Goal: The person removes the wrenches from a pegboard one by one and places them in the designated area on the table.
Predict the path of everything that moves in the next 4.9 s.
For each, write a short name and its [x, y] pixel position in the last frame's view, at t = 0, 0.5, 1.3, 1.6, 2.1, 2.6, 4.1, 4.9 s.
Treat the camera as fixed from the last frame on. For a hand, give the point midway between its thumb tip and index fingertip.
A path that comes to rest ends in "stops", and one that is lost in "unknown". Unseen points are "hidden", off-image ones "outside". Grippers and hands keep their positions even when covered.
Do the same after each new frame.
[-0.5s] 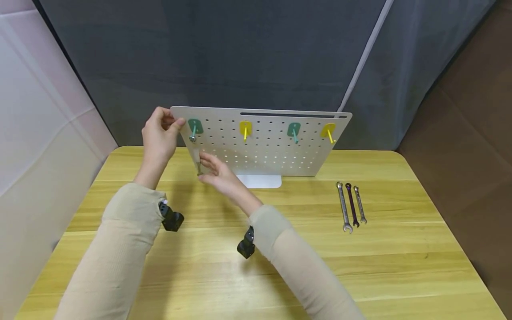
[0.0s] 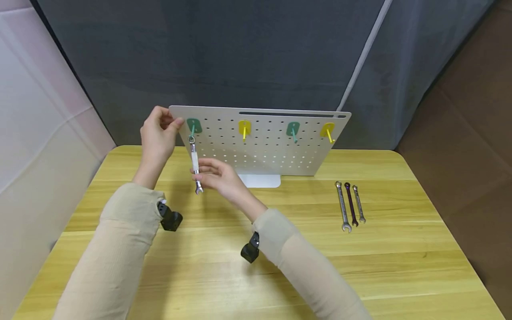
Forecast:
small silver wrench with white label: [195, 165] [194, 166] [199, 164] [213, 171] [237, 183] [264, 186] [364, 197] [369, 203]
right hand: [186, 169] [184, 170] [189, 167] [202, 172] [224, 182] [252, 186] [350, 195] [356, 201]

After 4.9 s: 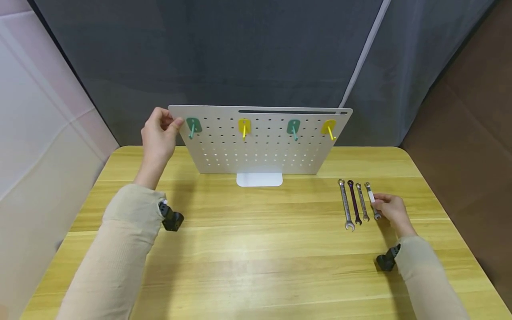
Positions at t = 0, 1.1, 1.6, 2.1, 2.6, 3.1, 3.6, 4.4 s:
left hand: [169, 119] [169, 120] [169, 119] [169, 118] [170, 118] [167, 134] [172, 162] unknown
right hand: [360, 199] [360, 202] [360, 201] [368, 188] [369, 172] [351, 161] [336, 168] [334, 174]

